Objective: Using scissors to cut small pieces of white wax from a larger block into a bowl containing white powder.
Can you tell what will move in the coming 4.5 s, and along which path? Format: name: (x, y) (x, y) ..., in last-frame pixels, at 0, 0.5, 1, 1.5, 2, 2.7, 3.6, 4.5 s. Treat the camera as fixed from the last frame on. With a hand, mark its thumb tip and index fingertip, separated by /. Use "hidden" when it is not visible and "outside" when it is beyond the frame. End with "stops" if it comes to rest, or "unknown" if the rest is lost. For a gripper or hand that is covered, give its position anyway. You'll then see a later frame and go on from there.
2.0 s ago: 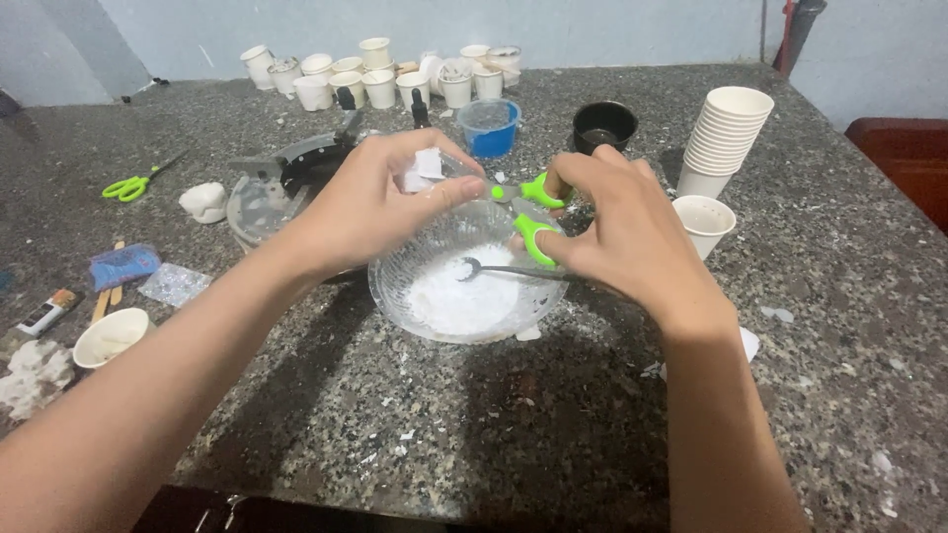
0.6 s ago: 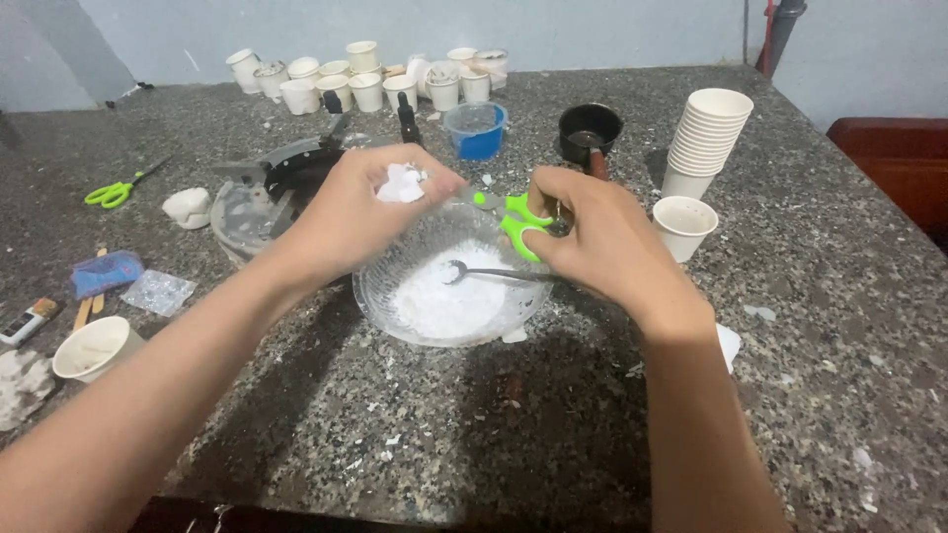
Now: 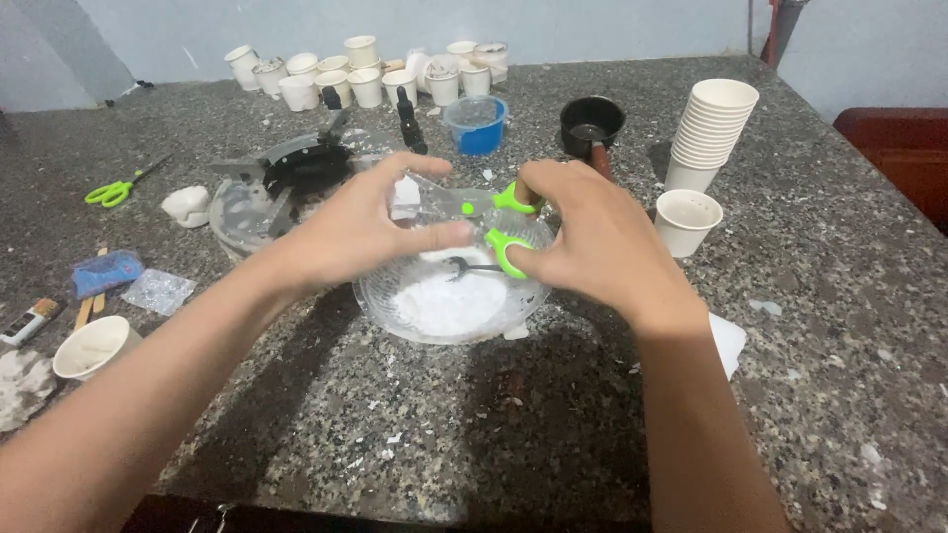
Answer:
left hand: (470, 234)/(452, 171) (448, 192)/(458, 191) (454, 188)/(456, 194) (451, 170)/(442, 200) (463, 198)/(451, 185) (468, 188)/(419, 69) (466, 199)/(466, 146) (457, 250)/(413, 105)
right hand: (516, 255)/(529, 218) (513, 253)/(540, 231) (515, 242)/(544, 228) (525, 234)/(538, 223) (506, 256)/(532, 226) (505, 250)/(533, 229) (512, 246)/(535, 238) (522, 244)/(536, 216)

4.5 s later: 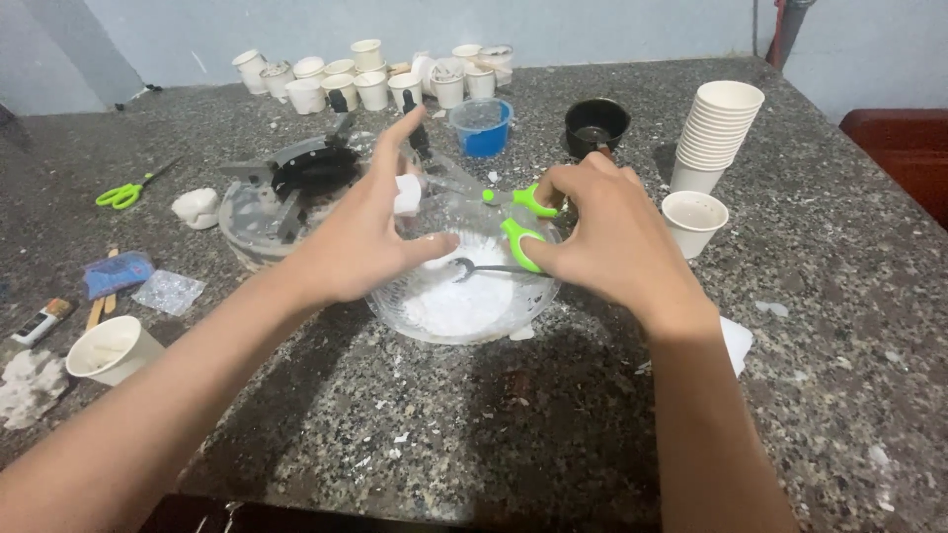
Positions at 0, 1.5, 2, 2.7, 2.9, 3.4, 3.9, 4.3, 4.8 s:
green-handled scissors: (498, 201) (482, 211) (486, 209) (489, 214) (487, 212) (475, 221) (473, 218) (478, 218) (484, 213)
white wax chunk: (406, 194) (411, 183) (414, 177) (416, 184) (414, 184) (413, 178) (411, 175) (413, 176) (414, 182)
left hand: (464, 250)/(421, 107) (473, 206)/(458, 158) (476, 196)/(470, 172) (474, 200)/(457, 200) (473, 196)/(461, 192) (459, 191)/(458, 166) (456, 186)/(458, 174) (457, 186)/(460, 181) (468, 185)/(459, 185)
right hand: (529, 244)/(542, 216) (490, 259)/(512, 216) (483, 264)/(514, 220) (511, 257)/(536, 230) (508, 256)/(535, 229) (498, 270)/(532, 242) (498, 264)/(533, 244) (509, 262)/(539, 242) (517, 248)/(530, 237)

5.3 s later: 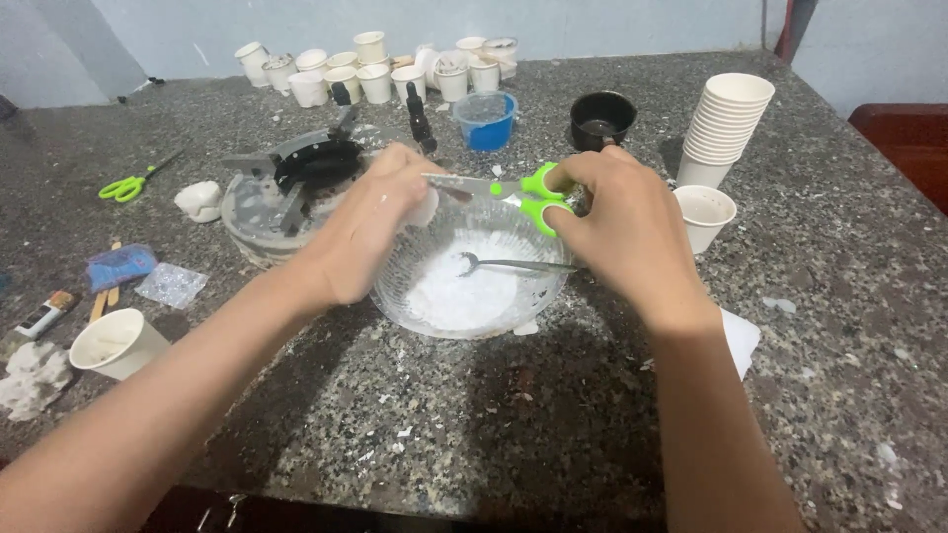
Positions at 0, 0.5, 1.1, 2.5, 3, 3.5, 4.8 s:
green-handled scissors: (507, 192) (506, 187) (491, 207) (483, 223) (480, 220) (488, 216) (490, 222)
white wax chunk: (424, 206) (415, 197) (420, 172) (412, 191) (415, 189) (425, 185) (407, 186)
left hand: (415, 170)/(450, 208) (410, 194)/(442, 175) (410, 161)/(440, 141) (468, 208)/(462, 169) (472, 210)/(460, 163) (480, 206)/(478, 165) (475, 199)/(482, 199)
right hand: (554, 214)/(548, 197) (534, 234)/(546, 206) (516, 257)/(531, 214) (502, 270)/(533, 230) (488, 266)/(524, 230) (496, 271)/(529, 230) (513, 258)/(534, 245)

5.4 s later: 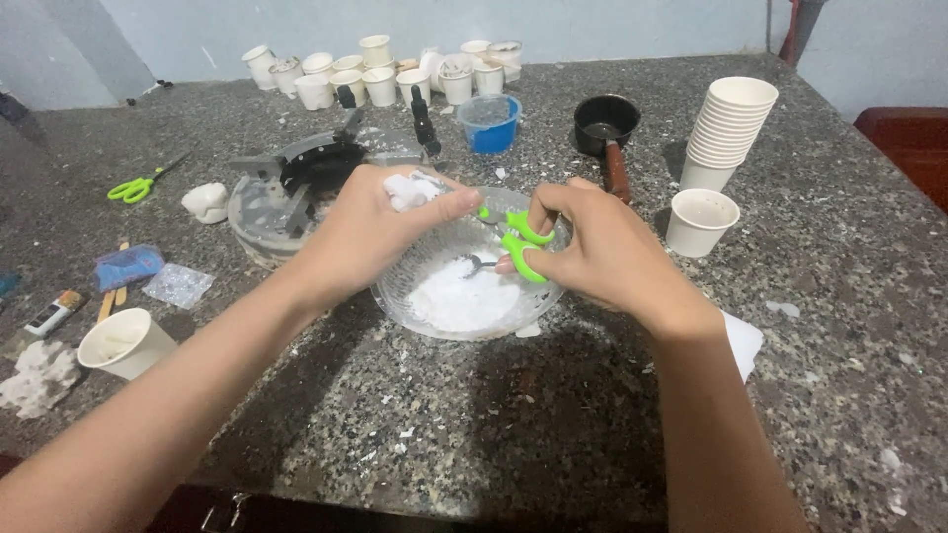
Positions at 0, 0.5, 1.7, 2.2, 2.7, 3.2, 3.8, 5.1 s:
green-handled scissors: (495, 222) (491, 219) (483, 235) stops
left hand: (479, 200)/(440, 233) (480, 205)/(443, 249) (471, 201)/(444, 228) (476, 216)/(448, 228) (477, 217)/(442, 229) (476, 210)/(436, 221) (467, 196)/(423, 219) (477, 219)/(445, 208)
right hand: (525, 256)/(545, 243) (523, 263)/(536, 246) (502, 284)/(519, 249) (514, 283)/(529, 259) (524, 277)/(538, 256) (530, 271)/(537, 249) (536, 267)/(544, 255) (520, 282)/(534, 260)

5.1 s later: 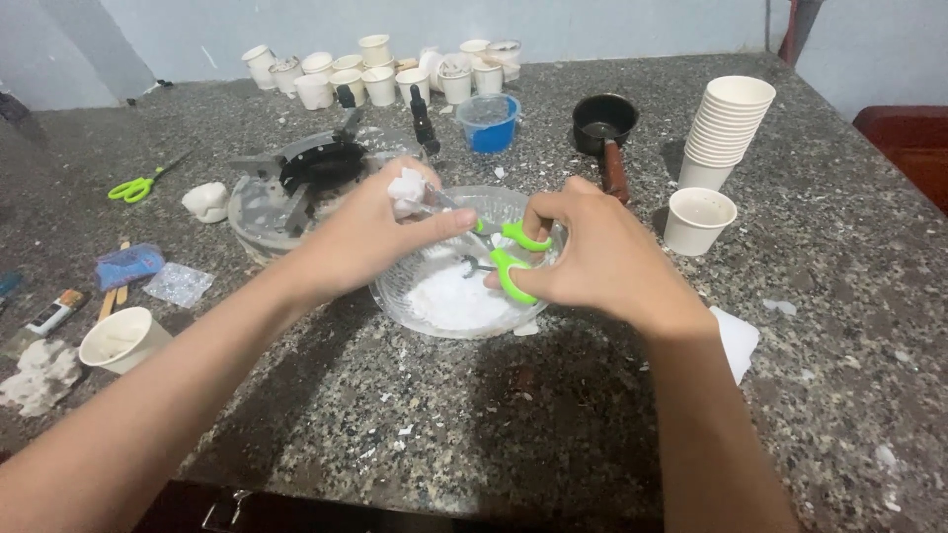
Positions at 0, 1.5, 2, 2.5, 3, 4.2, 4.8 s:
left hand: (476, 217)/(444, 207) (473, 211)/(463, 209) (469, 220)/(464, 207) (470, 219)/(471, 196) (474, 221)/(479, 209) (480, 222)/(474, 200) (475, 223)/(466, 200)
right hand: (518, 280)/(533, 257) (541, 264)/(539, 254) (523, 275)/(531, 259) (518, 281)/(533, 256) (530, 277)/(537, 253) (540, 266)/(538, 253) (531, 262)/(538, 254)

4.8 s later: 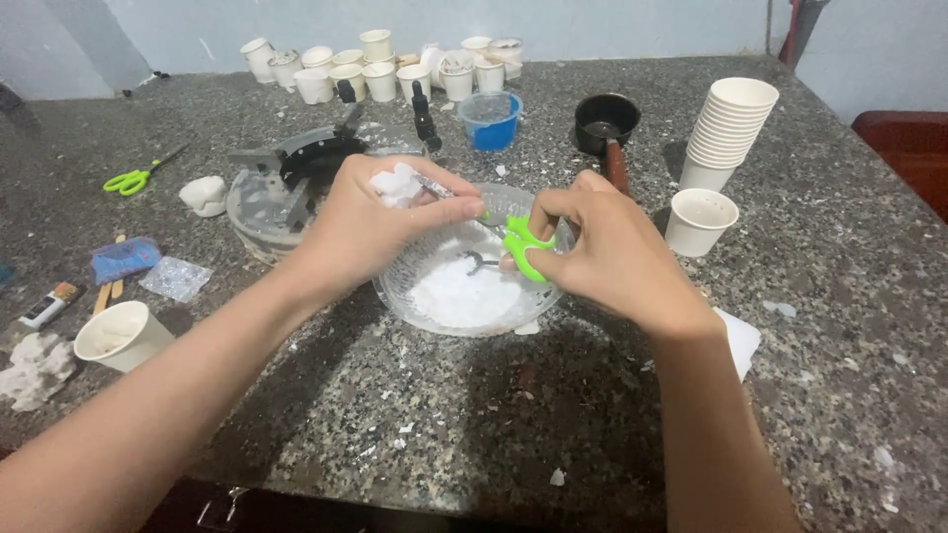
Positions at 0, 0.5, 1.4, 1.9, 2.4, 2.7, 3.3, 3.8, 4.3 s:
left hand: (481, 223)/(472, 199) (483, 213)/(484, 181) (483, 223)/(479, 185) (487, 229)/(477, 202) (483, 225)/(473, 209) (481, 227)/(476, 211) (479, 226)/(475, 218) (479, 221)/(474, 212) (481, 221)/(482, 193)
right hand: (535, 263)/(542, 255) (498, 275)/(538, 245) (498, 284)/(536, 248) (509, 282)/(541, 252) (518, 276)/(539, 251) (519, 274)/(541, 252) (523, 268)/(544, 253) (514, 270)/(539, 253) (504, 282)/(542, 256)

